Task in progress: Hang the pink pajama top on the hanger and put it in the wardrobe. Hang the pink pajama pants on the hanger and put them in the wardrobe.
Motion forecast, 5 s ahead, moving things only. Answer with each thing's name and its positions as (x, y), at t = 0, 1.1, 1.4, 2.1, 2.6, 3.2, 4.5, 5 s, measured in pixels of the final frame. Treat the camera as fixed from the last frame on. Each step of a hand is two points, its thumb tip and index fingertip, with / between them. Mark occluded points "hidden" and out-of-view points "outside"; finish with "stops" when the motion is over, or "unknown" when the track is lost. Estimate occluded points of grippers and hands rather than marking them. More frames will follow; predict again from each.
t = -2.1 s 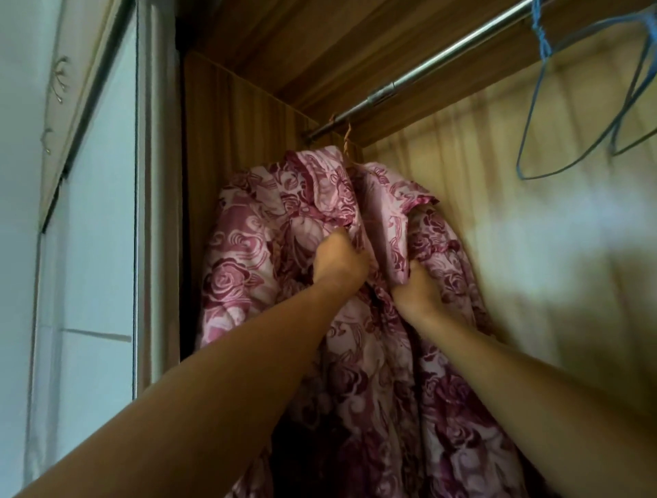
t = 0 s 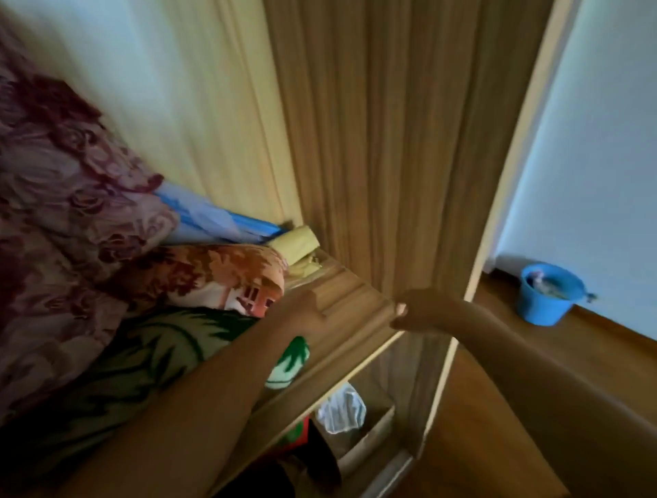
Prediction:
left hand: (327, 311)/(312, 302) outside outside outside outside unknown
right hand: (387, 322)/(394, 309) outside outside outside outside unknown

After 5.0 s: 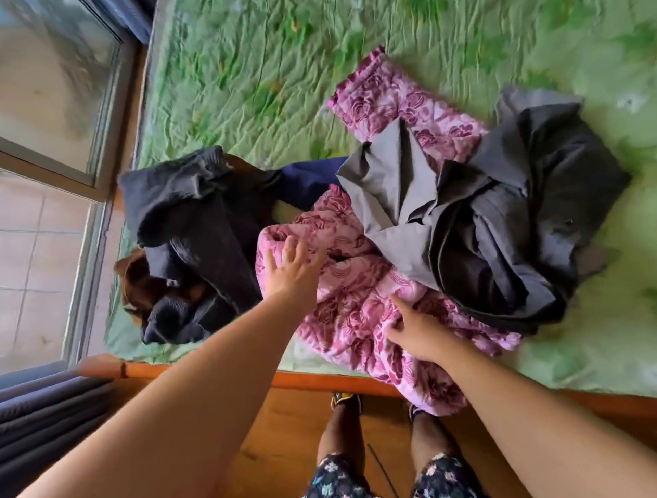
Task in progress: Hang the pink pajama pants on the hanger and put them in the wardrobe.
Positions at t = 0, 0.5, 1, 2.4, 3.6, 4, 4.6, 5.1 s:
pink floral pajama pants: (359, 287) (365, 292) (470, 210) hidden hidden hidden hidden hidden
left hand: (299, 285)/(321, 242) (327, 267)/(318, 264) outside/(384, 18) unknown
right hand: (384, 328)/(392, 294) (442, 294)/(432, 295) outside unknown

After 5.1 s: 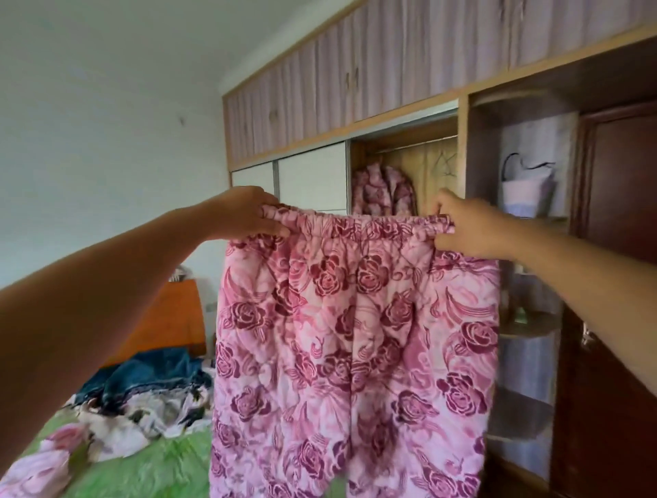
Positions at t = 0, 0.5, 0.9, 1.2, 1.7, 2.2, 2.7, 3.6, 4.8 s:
pink floral pajama pants: (354, 354) (536, 322) (481, 286) (457, 280) (444, 282) (422, 285) (406, 262) (404, 233) (410, 259)
left hand: (288, 234)/(277, 206) (422, 262)/(400, 248) (418, 256)/(399, 245) (410, 248)/(392, 237) (403, 242)/(385, 241) (383, 247)/(369, 246) (385, 238)/(373, 236) (404, 221)/(397, 214) (418, 263)/(414, 265)
right hand: (431, 245)/(430, 218) (551, 260)/(588, 257) (516, 254)/(546, 255) (485, 247)/(508, 249) (452, 241)/(466, 239) (428, 239)/(437, 237) (423, 233)/(425, 231) (446, 217)/(445, 217) (445, 269)/(445, 271)

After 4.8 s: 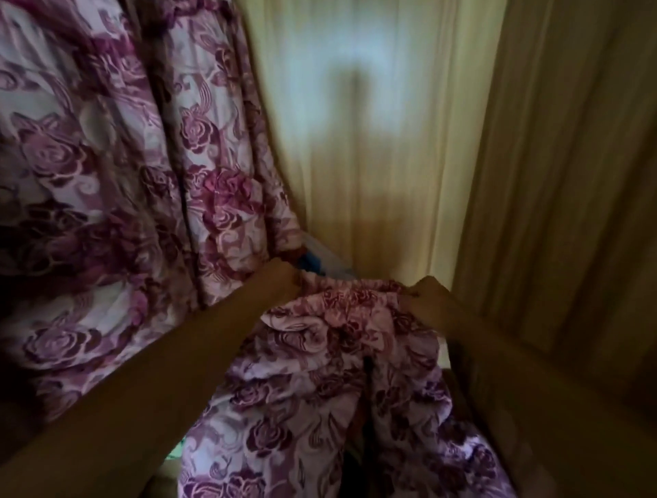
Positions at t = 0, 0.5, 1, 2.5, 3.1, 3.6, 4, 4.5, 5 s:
pink floral pajama pants: (349, 385) (332, 377) (279, 364) (279, 364) (279, 364) (279, 364) (345, 397) (360, 349) (353, 369)
blue wire hanger: outside outside outside outside (299, 42) (284, 198) (298, 250) (345, 251) (353, 241)
left hand: (298, 281)/(287, 293) (298, 306)/(294, 299) (298, 188)/(293, 187) outside outside (282, 141)/(266, 156) (314, 223)/(299, 233) (368, 226)/(357, 239) (333, 307)/(336, 276)
right hand: (399, 299)/(418, 318) (360, 313)/(360, 307) (414, 197)/(416, 187) outside outside (391, 215)/(389, 229) (389, 288)/(395, 294) (394, 270)/(386, 251) (396, 252)/(393, 236)

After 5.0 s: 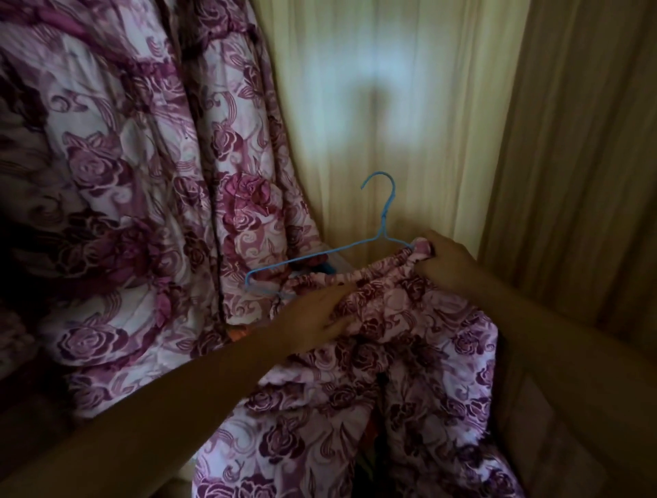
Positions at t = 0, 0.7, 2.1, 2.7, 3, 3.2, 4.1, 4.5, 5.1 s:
pink floral pajama pants: (370, 375) (381, 383) (273, 74) (213, 30) (213, 39) (203, 28) (196, 81) (217, 114) (197, 148)
blue wire hanger: (370, 252) (408, 247) outside outside outside outside outside outside outside
left hand: (348, 317)/(353, 285) (286, 272)/(278, 272) outside outside outside outside outside (171, 2)/outside (363, 272)/(349, 270)
right hand: (412, 263)/(410, 248) (446, 263)/(444, 257) outside outside outside outside outside (296, 58)/(308, 71) (440, 267)/(459, 267)

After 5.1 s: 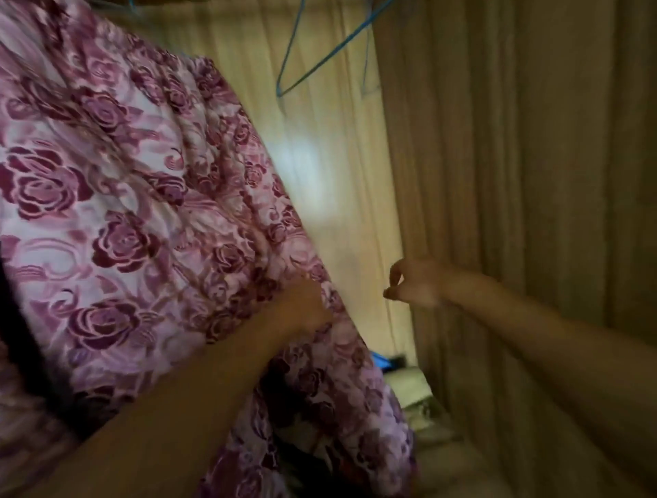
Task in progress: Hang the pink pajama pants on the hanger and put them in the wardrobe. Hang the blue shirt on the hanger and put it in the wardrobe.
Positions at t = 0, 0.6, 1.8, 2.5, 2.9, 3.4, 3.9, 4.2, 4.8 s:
left hand: (330, 311)/(319, 312) outside unknown
right hand: (381, 292)/(394, 291) outside unknown

